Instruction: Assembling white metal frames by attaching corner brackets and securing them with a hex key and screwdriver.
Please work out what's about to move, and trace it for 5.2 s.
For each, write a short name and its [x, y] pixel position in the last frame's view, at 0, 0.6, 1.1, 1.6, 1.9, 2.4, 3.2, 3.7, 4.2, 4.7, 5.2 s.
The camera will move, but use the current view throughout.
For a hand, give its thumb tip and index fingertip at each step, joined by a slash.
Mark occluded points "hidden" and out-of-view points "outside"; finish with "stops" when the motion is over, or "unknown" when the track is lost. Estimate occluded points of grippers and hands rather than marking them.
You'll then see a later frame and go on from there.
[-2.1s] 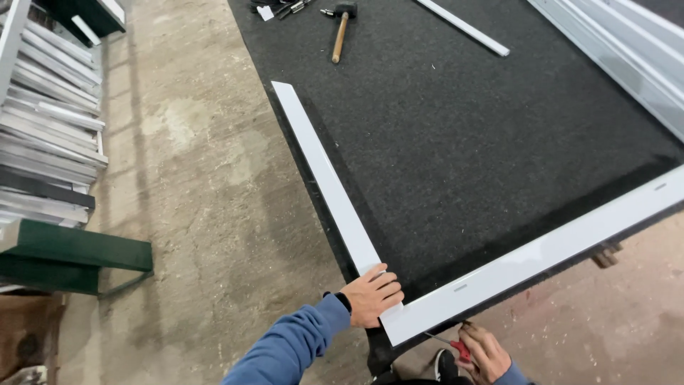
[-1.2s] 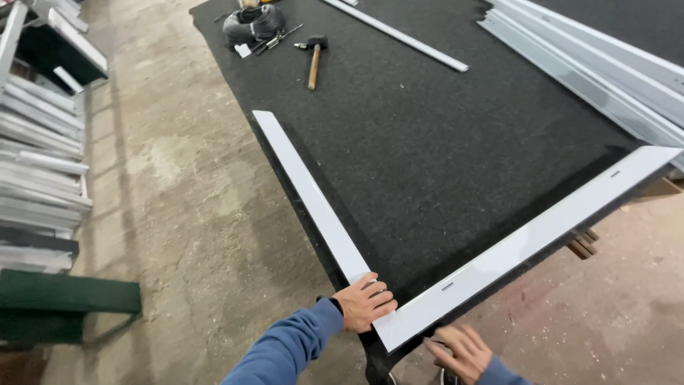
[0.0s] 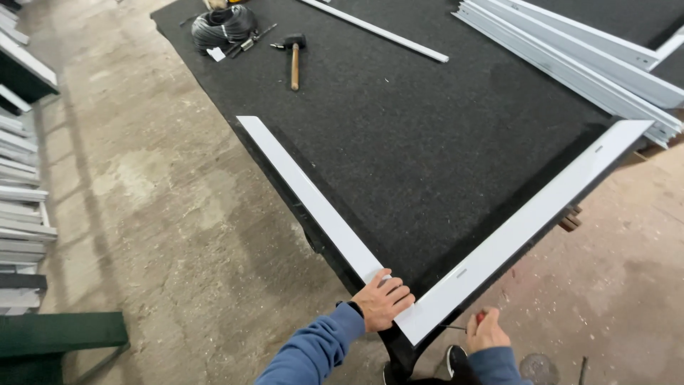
red T-handle hex key: [478, 322] [470, 323] [546, 335] [550, 298] [567, 248] [498, 137] [535, 105] stops
white metal profile with corner bracket: [556, 71] [556, 71] [556, 71] [556, 71] [556, 71] [549, 78] [528, 36] [548, 10] outside outside outside
white mitred metal profile: [577, 49] [577, 49] [577, 49] [577, 49] [577, 49] [577, 49] [577, 49] [577, 49] [577, 49] [593, 9] [564, 47]
L-shaped white metal frame section: [524, 227] [516, 234] [488, 167] [452, 77] stops
left hand: [396, 312]/[411, 298] [390, 318]/[413, 313] unknown
right hand: [473, 318]/[486, 313] [462, 316]/[478, 306] [529, 328]/[537, 323] [517, 295]/[529, 291] [548, 268]/[550, 258] [586, 135]/[589, 126] [575, 96]/[571, 79] [576, 57]/[579, 44] [572, 43]/[580, 33] [574, 37]/[588, 22] [584, 127]/[569, 127]

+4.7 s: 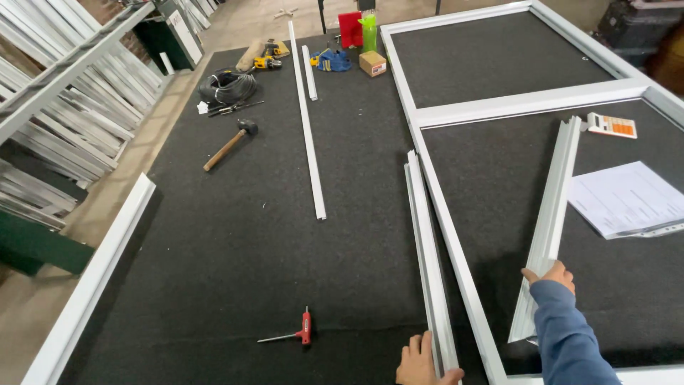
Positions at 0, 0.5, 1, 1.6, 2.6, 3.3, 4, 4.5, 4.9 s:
white metal profile with corner bracket: [550, 219] [542, 231] stops
white mitred metal profile: [430, 267] [413, 283] [367, 205] [326, 288] [354, 255] [352, 271] [359, 274] [358, 277] [361, 279]
L-shaped white metal frame section: [91, 283] [91, 283] [91, 283] [91, 283] [91, 283] outside outside outside outside
left hand: [456, 371]/[426, 335] [412, 321]/[418, 319] [385, 289]/[383, 258] [246, 257]/[257, 221] [367, 287]/[381, 290] outside outside outside outside
right hand: [527, 269]/[560, 261] [448, 384]/[458, 367] [365, 375]/[390, 329] [609, 353]/[627, 329] [382, 348]/[397, 335] outside outside outside outside

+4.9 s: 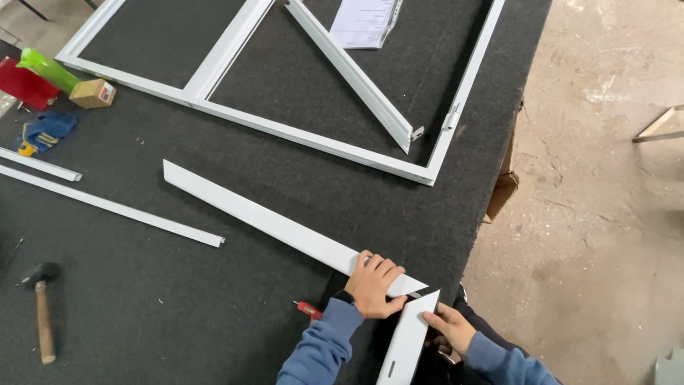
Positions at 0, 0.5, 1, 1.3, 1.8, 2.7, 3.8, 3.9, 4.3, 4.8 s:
red T-handle hex key: [309, 311] hidden hidden hidden hidden [311, 321] [480, 282] [471, 271] [456, 261] [442, 302]
white mitred metal profile: [289, 231] [284, 237] [284, 234] [285, 234] [288, 237] [290, 228] [290, 228] [290, 228] [283, 216] [273, 219]
L-shaped white metal frame section: [406, 346] [407, 347] [404, 349] [404, 351] [407, 352] [399, 334] [399, 334] [399, 334] [392, 324] [400, 322]
left hand: [402, 297]/[397, 270] [365, 289]/[368, 265] [367, 281]/[365, 264] [367, 280]/[365, 266] [371, 285]/[368, 268] [301, 315]/[281, 302] [402, 298]/[390, 290] [348, 267]/[318, 261] [345, 252]/[306, 260] [339, 260]/[300, 267]
right hand: [425, 312]/[418, 313] [425, 321]/[417, 317] [434, 328]/[422, 330] [432, 331]/[422, 327] [424, 328]/[420, 323] [466, 336]/[467, 337] [462, 306]/[443, 302] [456, 289]/[442, 287] [433, 286]/[428, 287] [433, 329]/[410, 307]

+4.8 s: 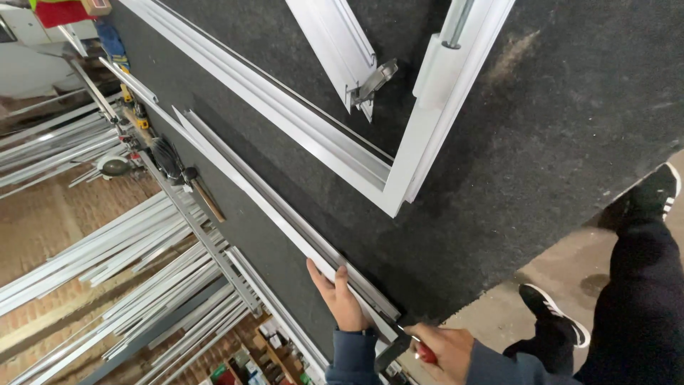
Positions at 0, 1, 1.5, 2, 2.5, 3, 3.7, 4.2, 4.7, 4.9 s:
red T-handle hex key: [424, 351] [526, 298] [553, 302] [535, 378] outside outside outside outside outside [517, 379]
white mitred metal profile: [280, 214] [326, 229] [347, 226] [345, 219] [345, 193] [340, 207] [343, 207] stops
L-shaped white metal frame section: [379, 346] [403, 374] [423, 370] [427, 368] [438, 364] [439, 377] [440, 377] [444, 374] stops
right hand: [420, 360]/[406, 327] [494, 292]/[496, 279] [517, 290]/[518, 284] [523, 362]/[524, 339] [493, 372]/[503, 352] outside/[499, 369] outside/[507, 368] outside outside/[530, 378] [516, 384]/[506, 375]

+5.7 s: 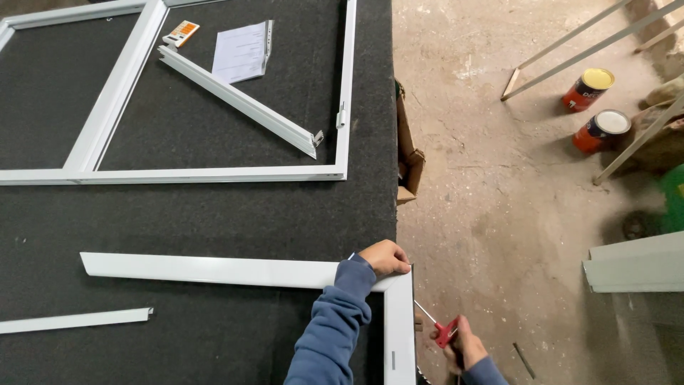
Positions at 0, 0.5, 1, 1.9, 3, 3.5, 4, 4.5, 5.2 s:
red T-handle hex key: [446, 333] [442, 336] [448, 336] [444, 347] [434, 343] [436, 343] [440, 331] [449, 322] [443, 317]
white mitred metal profile: [244, 272] [244, 272] [245, 278] [247, 277] [247, 276] [253, 275] stops
left hand: [408, 269]/[406, 268] [395, 286]/[395, 273] [401, 283]/[401, 272] [399, 290]/[398, 272] [402, 280]/[391, 267] [400, 283]/[393, 269] [414, 266]/[396, 266] [397, 255]/[388, 262] [393, 252]/[387, 260]
right hand: [457, 324]/[436, 337] [455, 323]/[440, 334] [444, 342]/[459, 311] [452, 328]/[439, 333] [430, 339]/[422, 323] [432, 336]/[424, 318] [429, 325]/[430, 320] [433, 309]/[430, 298] [445, 335]/[438, 321]

